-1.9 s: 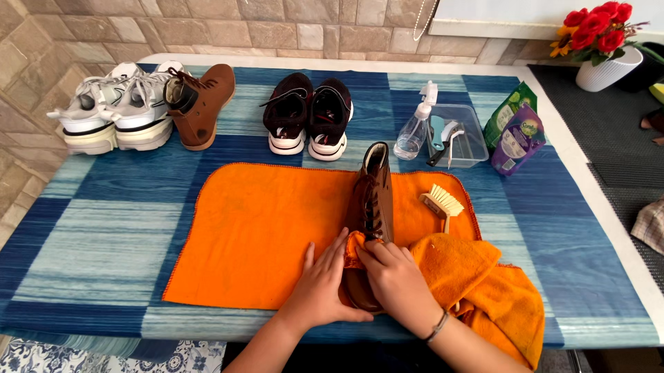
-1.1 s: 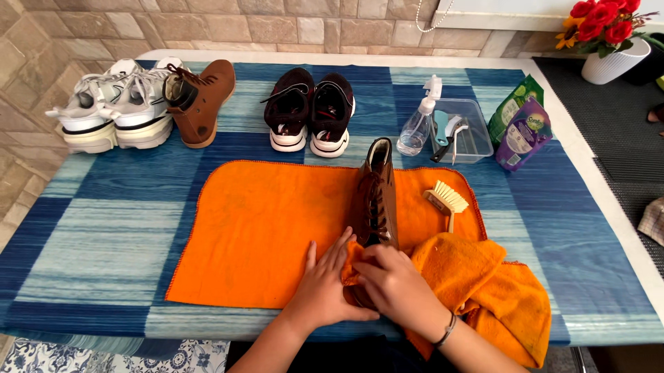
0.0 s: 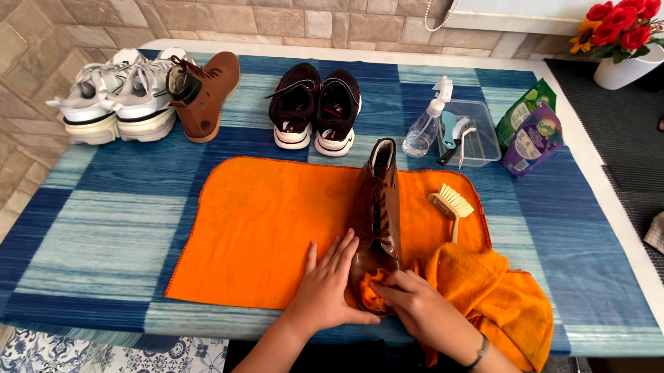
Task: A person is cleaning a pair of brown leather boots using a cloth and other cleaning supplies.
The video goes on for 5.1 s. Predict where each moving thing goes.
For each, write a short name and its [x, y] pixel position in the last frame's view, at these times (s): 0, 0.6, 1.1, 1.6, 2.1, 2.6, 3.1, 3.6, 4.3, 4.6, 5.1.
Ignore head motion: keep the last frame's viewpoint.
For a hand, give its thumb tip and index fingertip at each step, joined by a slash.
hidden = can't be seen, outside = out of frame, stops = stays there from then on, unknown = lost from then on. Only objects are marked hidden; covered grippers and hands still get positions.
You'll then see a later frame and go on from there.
orange polishing cloth: [485, 297] [484, 299] [491, 298] [493, 304] [490, 302] [490, 297] [489, 298] [478, 253] [480, 265] stops
left hand: [381, 321]/[357, 238] [379, 317]/[357, 233] [379, 319]/[358, 233] [380, 321]/[357, 236] [380, 322]/[358, 238] [381, 320]/[359, 236] [380, 321]/[359, 236] [388, 182]/[386, 160] [373, 173]/[369, 180] [368, 170]/[363, 186] [365, 172]/[360, 187]
right hand: [383, 300]/[368, 286] [358, 288]/[351, 284] [404, 271]/[389, 258] [398, 284]/[385, 277] [379, 300]/[363, 291] [372, 280]/[363, 275] [376, 276]/[367, 265] [436, 177]/[432, 170] [396, 192]/[393, 185] [381, 211]/[370, 205] [391, 225]/[374, 220]

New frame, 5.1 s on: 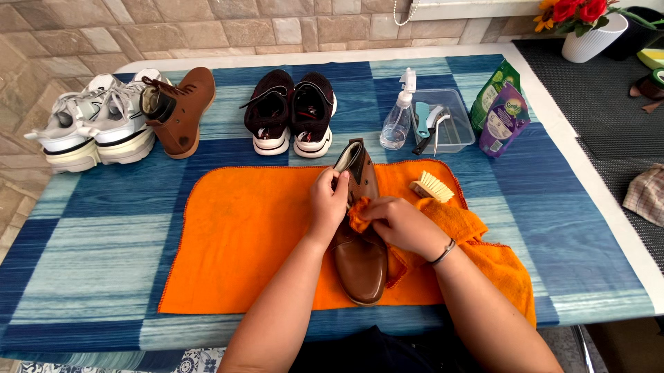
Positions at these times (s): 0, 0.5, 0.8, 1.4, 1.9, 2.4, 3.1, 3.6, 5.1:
orange polishing cloth: [467, 252] [468, 252] [470, 251] [462, 243] [461, 243] [458, 239] [455, 240] [455, 243] [463, 236]
left hand: [344, 171]/[341, 187] [342, 172]/[341, 189] [345, 173]/[344, 191] [355, 178]/[350, 185] [348, 169]/[344, 171] [340, 174]/[339, 178] [342, 173]/[337, 179] [345, 174]/[340, 179] [338, 174]/[334, 175]
right hand: [373, 221]/[357, 218] [380, 228]/[365, 224] [377, 230]/[361, 227] [386, 190]/[377, 177] [371, 190]/[359, 181] [381, 184]/[365, 181] [382, 190]/[363, 187] [389, 200]/[371, 199] [398, 179]/[381, 174]

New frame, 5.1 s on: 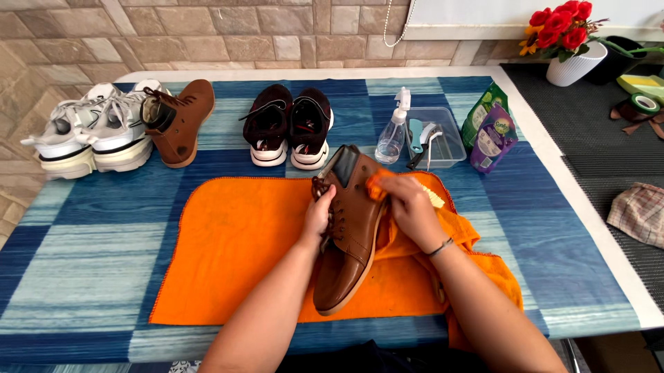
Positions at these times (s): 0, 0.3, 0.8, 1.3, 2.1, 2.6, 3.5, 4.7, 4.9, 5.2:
brown leather boot: [351, 228] [349, 232] [353, 235] [358, 235] [352, 230] [343, 220] [344, 214] stops
orange polishing cloth: [455, 249] [457, 251] [458, 244] [453, 241] [448, 251] [446, 251] [455, 255] [455, 272] stops
left hand: [333, 185]/[329, 186] [330, 187]/[328, 188] [339, 188]/[337, 189] [346, 190]/[339, 193] [335, 183]/[333, 184] [324, 183]/[329, 192] [325, 176]/[327, 188] [324, 177]/[317, 189] [323, 178]/[317, 188] [329, 176]/[323, 184]
right hand: [392, 191]/[376, 186] [376, 193]/[357, 194] [386, 186]/[366, 181] [398, 172]/[381, 165] [404, 188]/[385, 185] [399, 190]/[377, 181] [387, 212]/[367, 210] [382, 250]/[352, 253] [372, 259]/[344, 262] [369, 266]/[345, 267]

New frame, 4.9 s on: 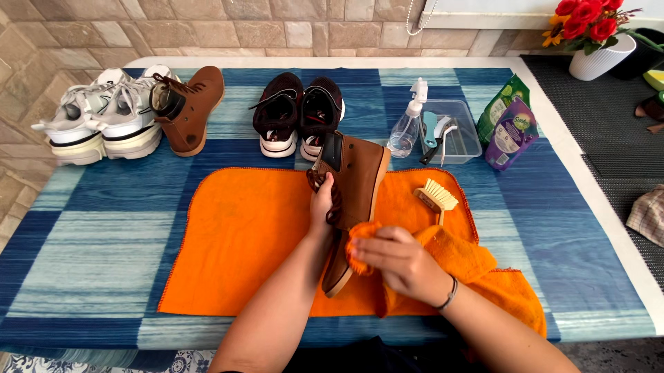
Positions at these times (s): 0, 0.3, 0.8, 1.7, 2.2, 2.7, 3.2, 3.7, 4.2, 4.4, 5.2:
brown leather boot: [353, 205] [354, 206] [350, 205] [360, 218] [362, 220] [369, 227] [382, 179] [370, 217] [357, 218] [356, 221] [365, 215]
orange polishing cloth: [470, 275] [468, 274] [469, 271] [471, 256] [463, 244] [458, 239] [480, 268] [485, 281] [483, 285] [490, 280] [477, 266]
left hand: [331, 171]/[325, 181] [338, 169]/[331, 177] [332, 166]/[324, 173] [346, 171]/[333, 177] [352, 176]/[342, 180] [361, 187]/[359, 180] [364, 181]/[386, 168] [327, 225]/[350, 209] [345, 244]/[344, 230] [340, 251]/[336, 234] [349, 244]/[344, 231]
right hand: [380, 255]/[351, 257] [377, 262]/[352, 263] [384, 256]/[356, 257] [395, 214]/[367, 213] [417, 189]/[393, 182] [417, 181]/[408, 164] [430, 218]/[448, 196] [402, 282]/[392, 266] [378, 293]/[362, 283] [409, 262]/[401, 259] [401, 262]/[378, 253]

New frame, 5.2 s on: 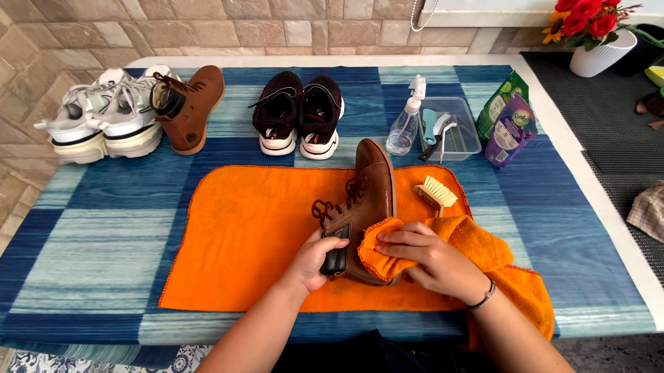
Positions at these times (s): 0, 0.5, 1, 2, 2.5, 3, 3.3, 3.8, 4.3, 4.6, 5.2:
orange polishing cloth: [477, 262] [479, 259] [480, 257] [469, 247] [467, 239] [469, 234] [471, 235] [468, 234] [472, 236] [474, 239] [476, 253]
right hand: [401, 258]/[378, 250] [381, 267]/[369, 257] [386, 257]/[378, 254] [395, 224]/[400, 237] [393, 207]/[393, 214] [400, 196]/[401, 207] [395, 197]/[401, 210] [390, 186]/[383, 180] [375, 199]/[372, 192] [378, 198]/[380, 203] [365, 238]/[369, 242]

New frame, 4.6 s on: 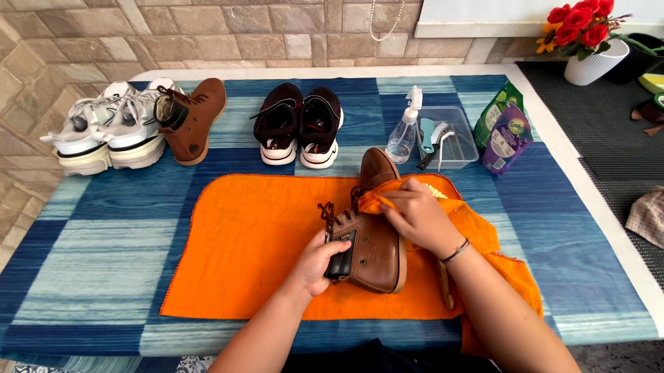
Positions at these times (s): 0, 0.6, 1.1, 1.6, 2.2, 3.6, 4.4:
brown leather boot: [373, 226] [370, 221] [371, 218] [368, 214] [367, 213] [364, 210] [365, 216]
orange polishing cloth: [474, 246] [476, 259] [474, 261] [472, 263] [464, 265] [472, 276] [475, 267]
left hand: [354, 243]/[349, 227] [353, 242]/[348, 228] [356, 260]/[351, 233] [350, 261]/[349, 232] [356, 261]/[352, 227] [339, 231]/[339, 222] [347, 235]/[344, 222]
right hand: [379, 205]/[381, 211] [366, 245]/[370, 249] [355, 228]/[356, 223] [354, 251]/[353, 245] [341, 249]/[334, 237] [352, 267]/[346, 256] [377, 253]/[381, 255]

